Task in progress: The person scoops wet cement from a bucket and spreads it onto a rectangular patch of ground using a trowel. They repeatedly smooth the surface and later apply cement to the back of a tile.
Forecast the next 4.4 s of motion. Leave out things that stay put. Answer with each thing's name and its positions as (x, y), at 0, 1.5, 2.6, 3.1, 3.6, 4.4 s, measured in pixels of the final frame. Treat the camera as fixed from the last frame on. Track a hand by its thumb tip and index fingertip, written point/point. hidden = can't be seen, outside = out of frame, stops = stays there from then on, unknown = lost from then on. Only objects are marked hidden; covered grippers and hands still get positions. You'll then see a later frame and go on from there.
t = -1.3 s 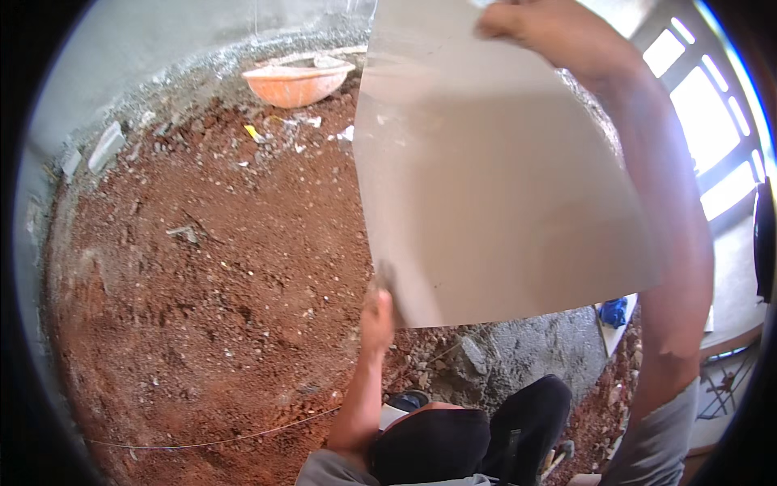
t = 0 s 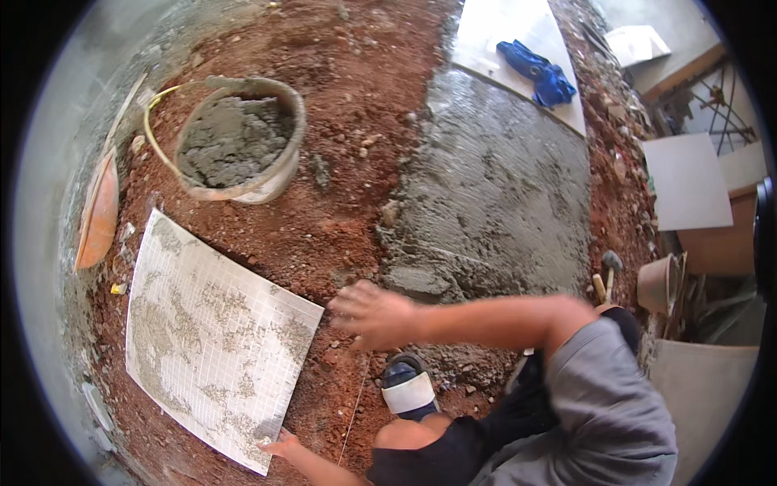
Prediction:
large square ceramic tile: (212, 338) (204, 332) stops
wooden-handled steel trowel: (601, 293) (598, 317) (350, 108) (227, 118) (303, 151) (502, 178)
left hand: (252, 445)/(261, 434) (286, 314)/(273, 317) (297, 226)/(268, 230) (307, 232)/(279, 234) (293, 243)/(265, 238) (287, 245)/(259, 240)
right hand: (354, 351)/(333, 318) (595, 312)/(598, 301) (450, 133)/(436, 111) (260, 132)/(268, 121) (351, 150)/(345, 153) (485, 211)/(501, 200)

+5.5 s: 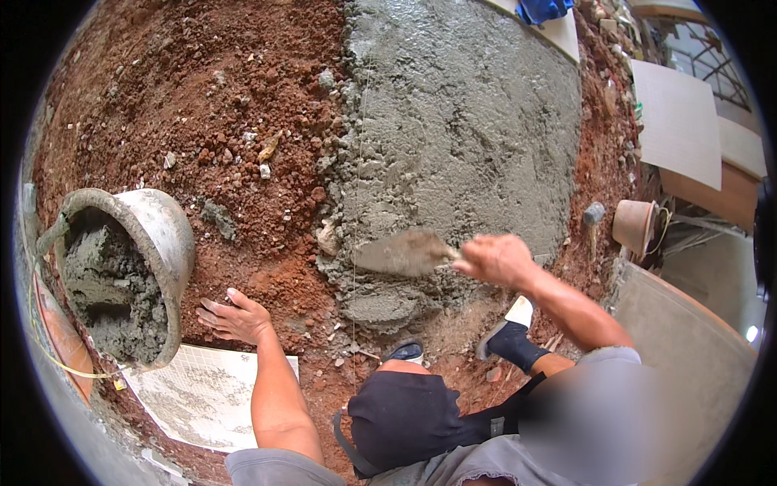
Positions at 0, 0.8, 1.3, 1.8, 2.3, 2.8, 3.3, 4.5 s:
wooden-handled steel trowel: (410, 254) (407, 293) (432, 193) (261, 167) (92, 266) (265, 291) (498, 63) (478, 54)
left hand: (229, 289)/(199, 299) (228, 286)/(199, 297) (227, 288)/(198, 298) (244, 281)/(218, 293) (249, 278)/(218, 291) (235, 283)/(205, 294) (231, 154)/(196, 154) (233, 171)/(203, 164)
right hand: (455, 260)/(477, 252) (441, 317)/(459, 315) (450, 246)/(464, 250) (395, 222)/(408, 184) (116, 283)/(132, 240) (343, 331)/(350, 302) (499, 124)/(510, 111) (508, 85)/(515, 96)

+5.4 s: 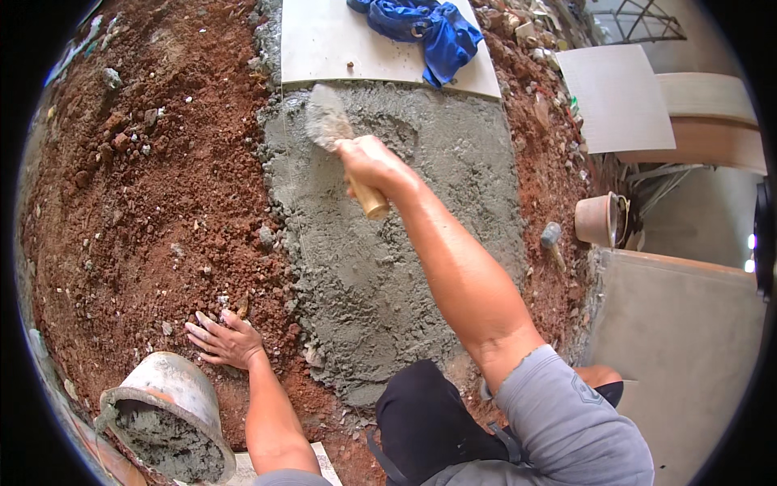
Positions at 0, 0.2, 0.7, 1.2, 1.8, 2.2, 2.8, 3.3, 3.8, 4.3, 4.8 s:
wooden-handled steel trowel: (333, 129) (367, 135) (327, 161) (387, 157) (333, 145) (357, 175) (427, 127) (433, 114) (383, 176) (133, 409) (216, 349)
left hand: (221, 313)/(194, 314) (222, 308)/(193, 309) (222, 308)/(195, 309) (223, 307)/(195, 308) (223, 306)/(194, 307) (221, 307)/(194, 308) (218, 310)/(192, 311) (216, 312)/(191, 312) (226, 304)/(199, 305) (238, 290)/(207, 292) (237, 301)/(208, 302)
right hand: (348, 146)/(352, 163) (397, 159)/(409, 157) (361, 172)/(371, 188) (415, 178)/(411, 198) (370, 164)/(383, 178) (395, 194)/(415, 199) (444, 144)/(451, 154) (455, 125)/(460, 133) (423, 208)/(432, 212) (177, 392)/(154, 380) (203, 453)/(204, 443)

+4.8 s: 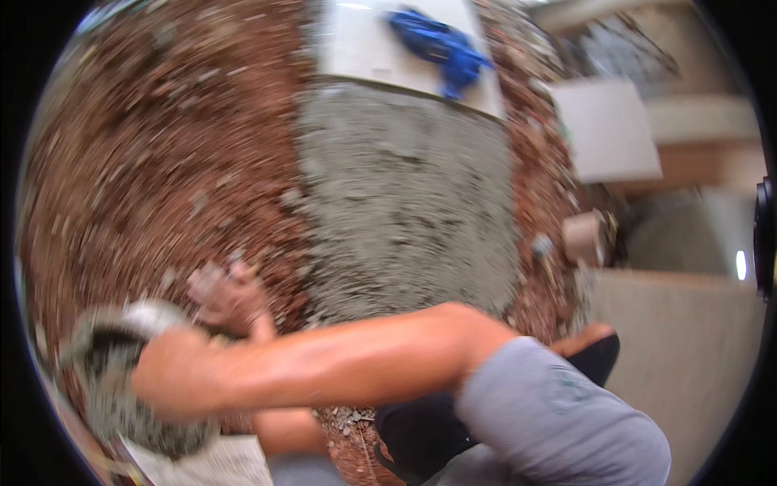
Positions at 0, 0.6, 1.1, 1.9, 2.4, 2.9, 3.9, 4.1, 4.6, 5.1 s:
wooden-handled steel trowel: (235, 277) (391, 211) (519, 134) (499, 150) (502, 144) (515, 165) (425, 136) (487, 149) (422, 130) (396, 156)
left hand: (244, 272)/(213, 268) (214, 273)/(188, 270) (193, 280)/(171, 277) (186, 286)/(164, 283) (184, 284)/(161, 280) (185, 282)/(162, 277) (198, 280)/(174, 277) (199, 279)/(175, 277) (204, 278)/(179, 276) (216, 273)/(190, 270)
right hand: (185, 407)/(189, 395) (433, 258)/(425, 256) (530, 166)/(534, 159) (512, 170)/(510, 167) (512, 156)/(512, 167) (527, 182)/(521, 189) (447, 161)/(445, 163) (493, 164)/(492, 167) (441, 160)/(436, 162) (419, 185)/(416, 192)

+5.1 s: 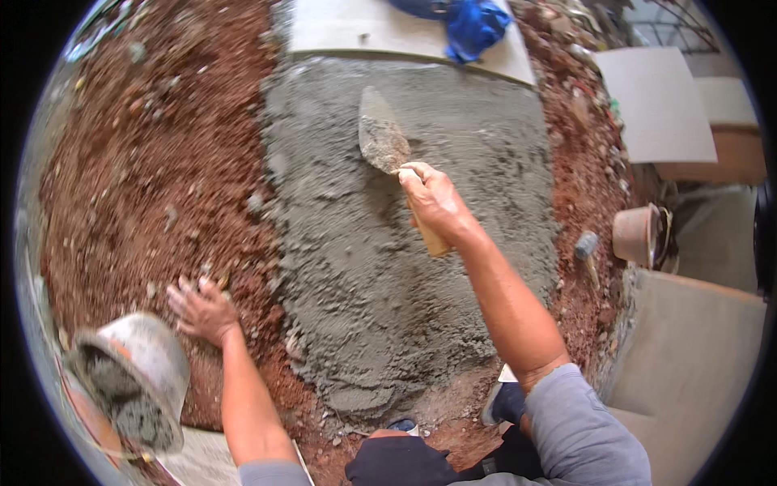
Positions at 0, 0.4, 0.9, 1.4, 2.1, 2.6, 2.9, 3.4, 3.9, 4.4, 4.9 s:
wooden-handled steel trowel: (385, 140) (121, 333) (110, 378) (325, 133) (350, 102) (396, 89) (396, 98) (450, 104) (489, 117) (533, 125) (538, 123)
left hand: (202, 280)/(179, 277) (222, 268)/(199, 268) (221, 263)/(197, 262) (214, 279)/(189, 275) unknown
right hand: (416, 175)/(417, 183) (159, 331)/(133, 285) (121, 381)/(107, 352) (424, 147)/(422, 138) (357, 130)/(359, 138) (424, 118)/(428, 109) (438, 127)/(443, 114) (486, 130)/(489, 121) (514, 136)/(518, 129) (550, 142)/(552, 136) (547, 139)/(544, 146)

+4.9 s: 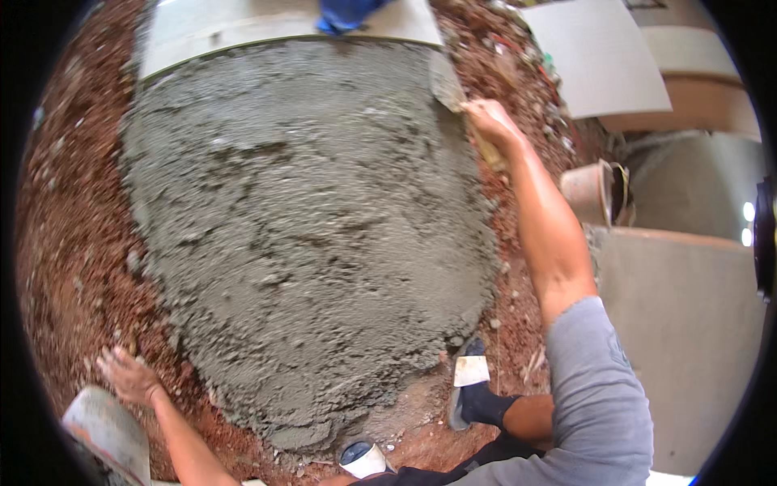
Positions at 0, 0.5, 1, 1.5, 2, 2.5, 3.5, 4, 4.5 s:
wooden-handled steel trowel: (449, 87) (235, 49) (372, 44) (483, 78) (425, 150) hidden hidden (560, 250) (508, 224)
left hand: (116, 347)/(101, 349) (126, 345)/(107, 346) (123, 347)/(104, 348) (113, 348)/(98, 349) (122, 326)/(101, 332) (191, 417)/(167, 421) (191, 410)/(162, 415) (189, 436)/(164, 440) outside
right hand: (463, 105)/(461, 113) (279, 82)/(288, 62) (417, 82)/(418, 62) (499, 123)/(506, 122) (442, 237)/(452, 222) unknown

